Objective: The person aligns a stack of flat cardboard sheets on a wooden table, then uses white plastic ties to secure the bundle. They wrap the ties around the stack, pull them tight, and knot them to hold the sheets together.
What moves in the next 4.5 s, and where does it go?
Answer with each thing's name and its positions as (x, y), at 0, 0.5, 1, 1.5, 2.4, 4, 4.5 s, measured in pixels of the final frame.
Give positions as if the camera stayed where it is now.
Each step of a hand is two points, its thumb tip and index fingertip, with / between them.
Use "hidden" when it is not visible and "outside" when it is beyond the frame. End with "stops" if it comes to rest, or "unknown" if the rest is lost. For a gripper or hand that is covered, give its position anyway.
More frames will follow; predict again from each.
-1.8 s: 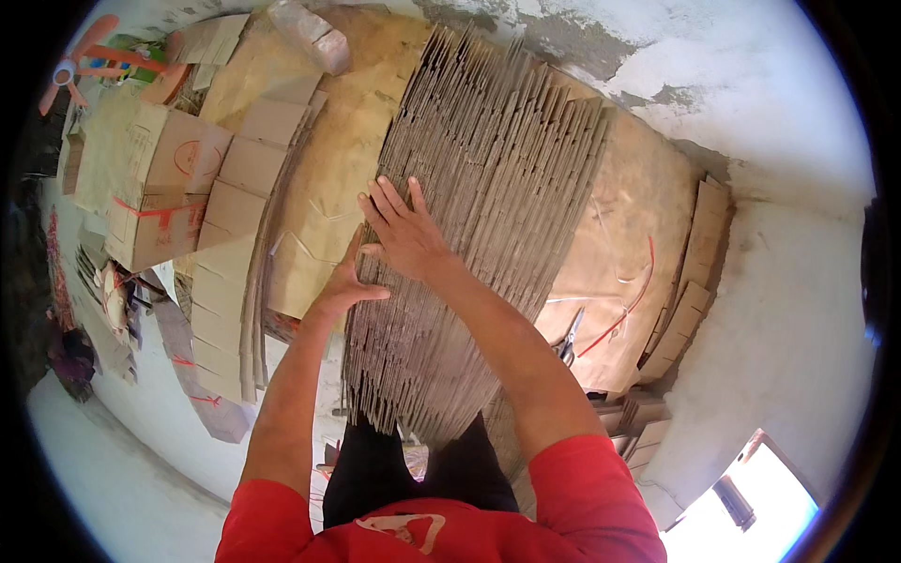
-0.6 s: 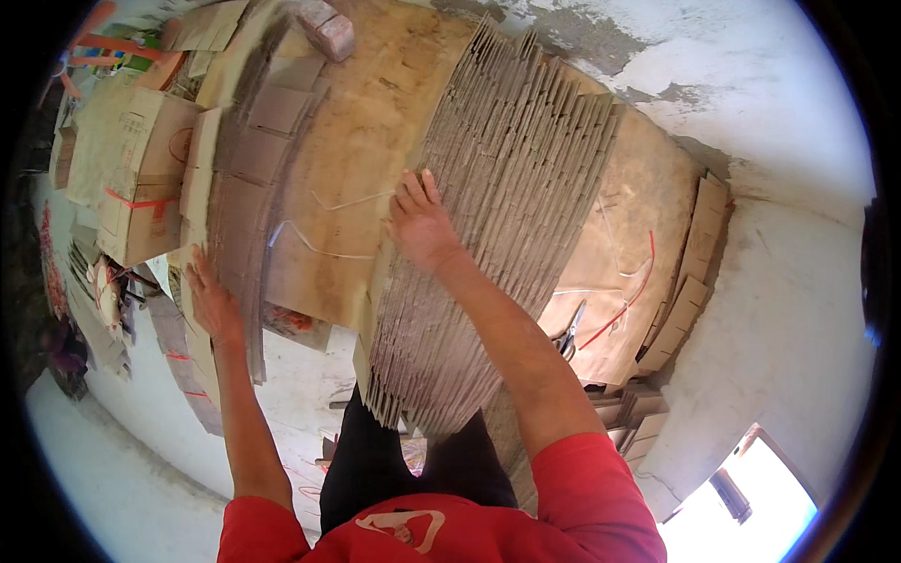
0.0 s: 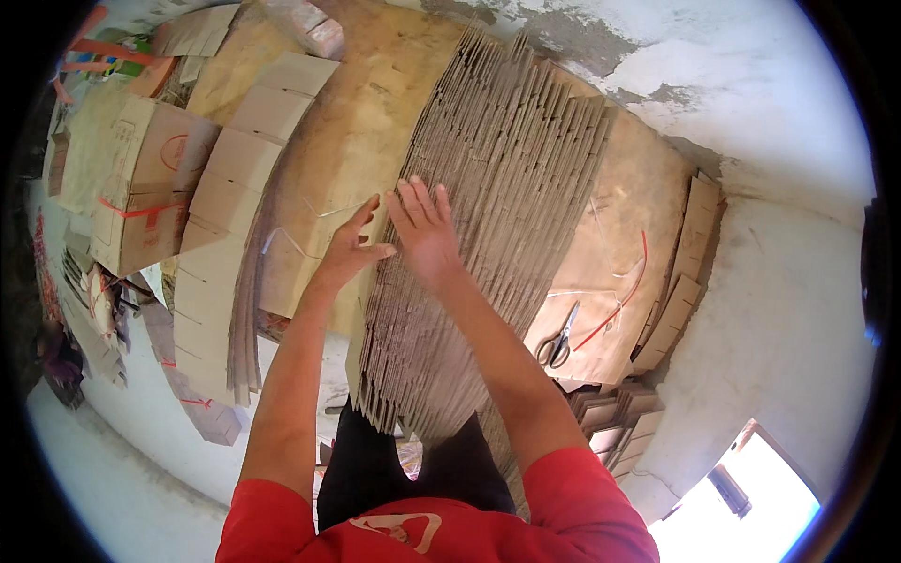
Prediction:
left hand: (392, 249)/(374, 196) (392, 250)/(372, 194) (380, 241)/(358, 180) (417, 285)/(386, 220) (404, 284)/(362, 212) (417, 250)/(383, 175) (425, 261)/(396, 176)
right hand: (406, 228)/(394, 194) (416, 227)/(408, 197) (419, 229)/(409, 195) (413, 223)/(417, 187) (429, 242)/(424, 205) (448, 253)/(455, 220) (452, 258)/(455, 225)

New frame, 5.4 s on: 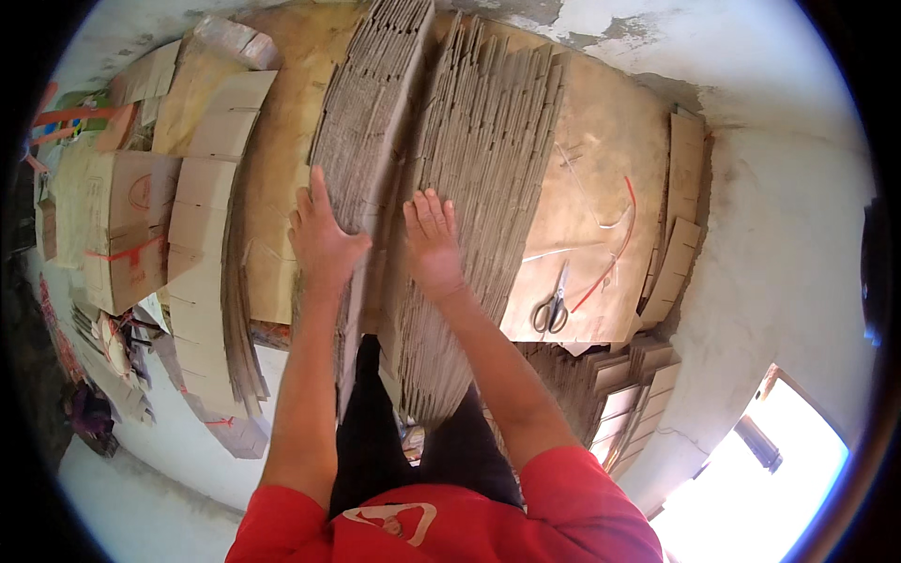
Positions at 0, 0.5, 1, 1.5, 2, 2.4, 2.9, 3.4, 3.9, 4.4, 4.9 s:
large stack of slotted cardboard sheets: (429, 211) (440, 226) (409, 238) (408, 228) (426, 162) (424, 172) (419, 180) (415, 184) (405, 236) (425, 233) (425, 226)
left hand: (360, 235)/(316, 170) (399, 263)/(338, 202) (337, 230)/(327, 206) (317, 230)/(331, 224) (314, 149)/(316, 142) (342, 173)/(340, 160) (357, 208)/(337, 176) (365, 167)/(347, 151) (341, 174)/(335, 162) (374, 243)/(351, 204) (385, 258)/(355, 210)
right hand: (410, 236)/(410, 203) (511, 246)/(533, 238) (475, 242)/(473, 223) (484, 258)/(458, 246) (532, 172)/(503, 161) (517, 175)/(490, 168) (507, 200)/(484, 186) (501, 149)/(477, 143) (497, 157)/(469, 145) (509, 211)/(493, 197) (493, 234)/(473, 224)

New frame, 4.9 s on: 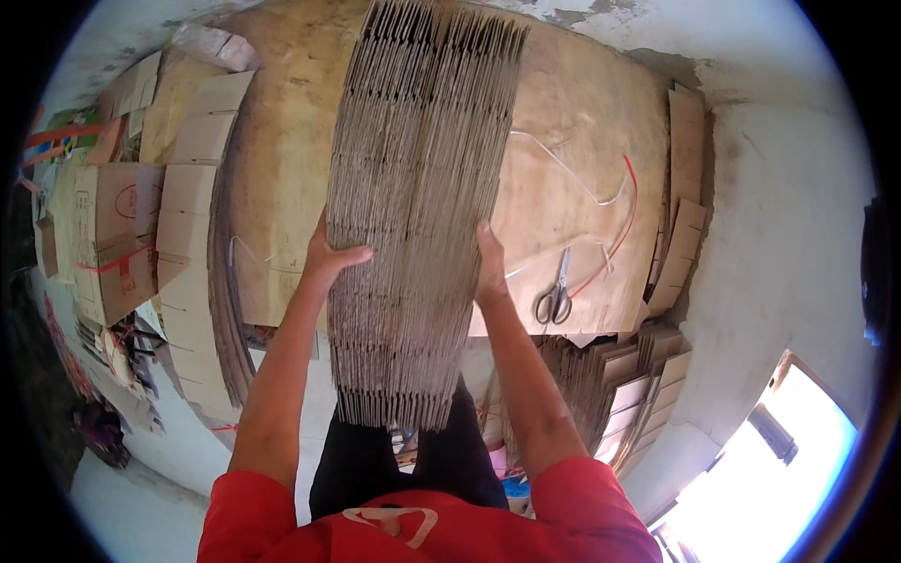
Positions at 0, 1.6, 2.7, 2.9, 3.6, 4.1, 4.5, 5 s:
large stack of slotted cardboard sheets: (412, 218) (398, 256) (402, 262) (401, 260) (396, 269) (397, 268) (389, 281) (395, 279)
right hand: (484, 223)/(464, 213) (406, 324)/(392, 309) (362, 466)/(356, 429) (365, 456)/(366, 427) (391, 431)/(394, 438) (518, 250)/(541, 230) (445, 234)/(495, 204) (480, 264)/(492, 241)

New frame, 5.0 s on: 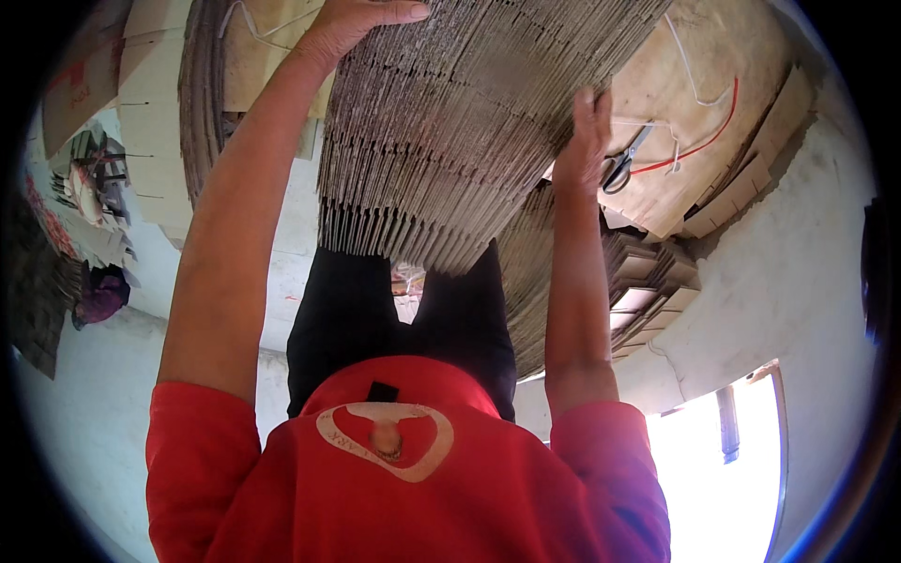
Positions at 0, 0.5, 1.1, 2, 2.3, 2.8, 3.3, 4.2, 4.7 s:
large stack of slotted cardboard sheets: (462, 63) (466, 68) (465, 70) (471, 67) (490, 38) (504, 2) outside outside outside
left hand: (428, 7)/outside (428, 11)/outside (427, 12)/outside (422, 12)/outside (419, 24)/outside (419, 32)/outside (413, 34)/outside stops
right hand: (587, 87)/(598, 70) (501, 191)/(471, 192) (470, 206)/(431, 220) (460, 222)/(435, 217) (532, 175)/(540, 151) (553, 95)/(589, 77) (538, 86)/(566, 63) (638, 32)/(638, 23) outside

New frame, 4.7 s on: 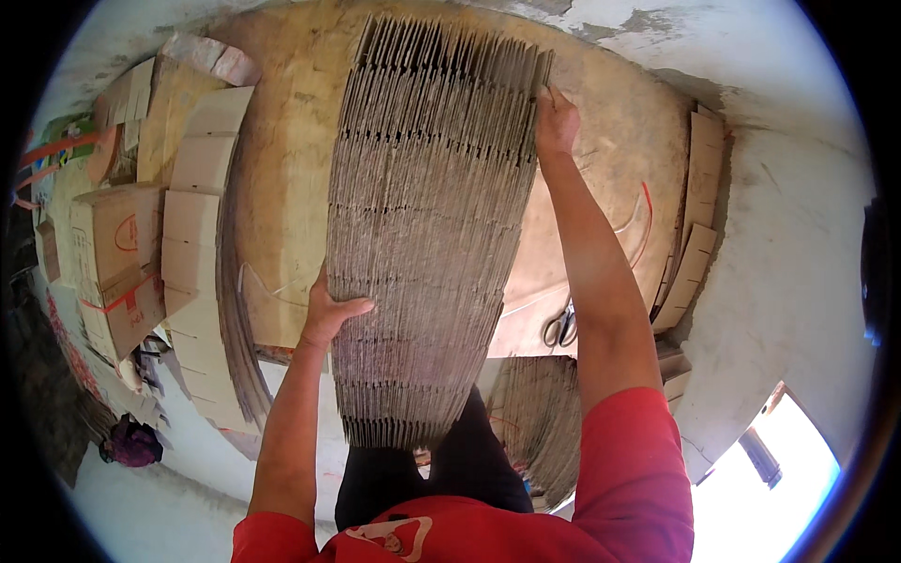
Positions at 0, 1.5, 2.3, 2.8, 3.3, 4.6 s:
right hand: (540, 91)/(546, 83) (503, 77)/(515, 66) (478, 64)/(498, 57) (451, 58)/(483, 52) (459, 67)/(425, 43) (443, 62)/(386, 39)

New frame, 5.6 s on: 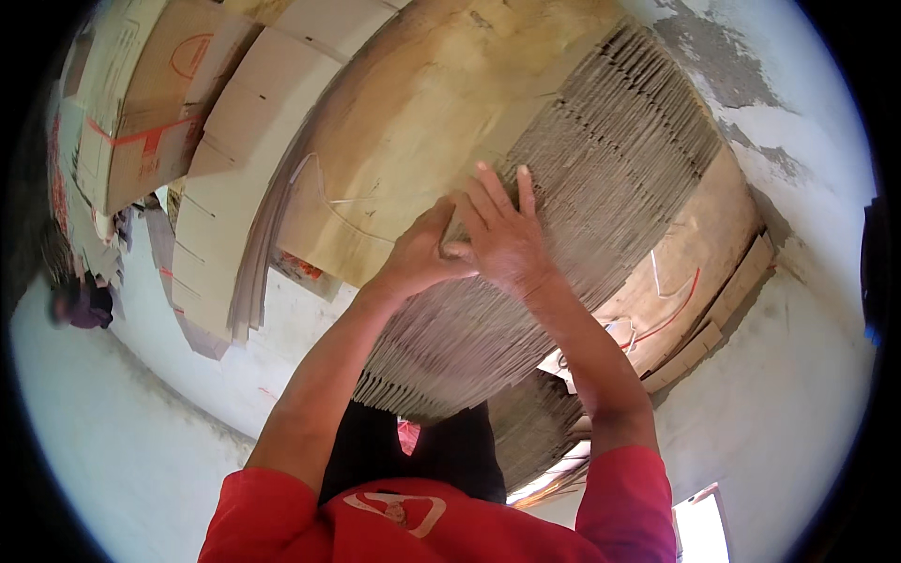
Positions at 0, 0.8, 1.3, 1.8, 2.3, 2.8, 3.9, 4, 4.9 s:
large stack of slotted cardboard sheets: (535, 246) (521, 240) (524, 236) (537, 235) (545, 236) (547, 244) (566, 236) (573, 241) (583, 263)
white plastic tie: (352, 201) (397, 200) (463, 131) (450, 90) (517, 109) (685, 297) (570, 228) (550, 216) (573, 233)
left hand: (469, 268)/(451, 199) (377, 204)/(380, 193) (441, 102)/(444, 94) (458, 69)/(475, 72) (510, 112)/(519, 115) (665, 277)/(661, 273) (594, 270)/(606, 278) (595, 271)/(607, 279) (608, 275)/(614, 275)
right hand: (453, 248)/(461, 195) (461, 244)/(468, 213) (458, 243)/(468, 212) (453, 243)/(465, 215) (447, 239)/(460, 212) (449, 223)/(446, 204) (613, 246)/(629, 228) (619, 220)/(631, 206) (615, 254)/(616, 259)

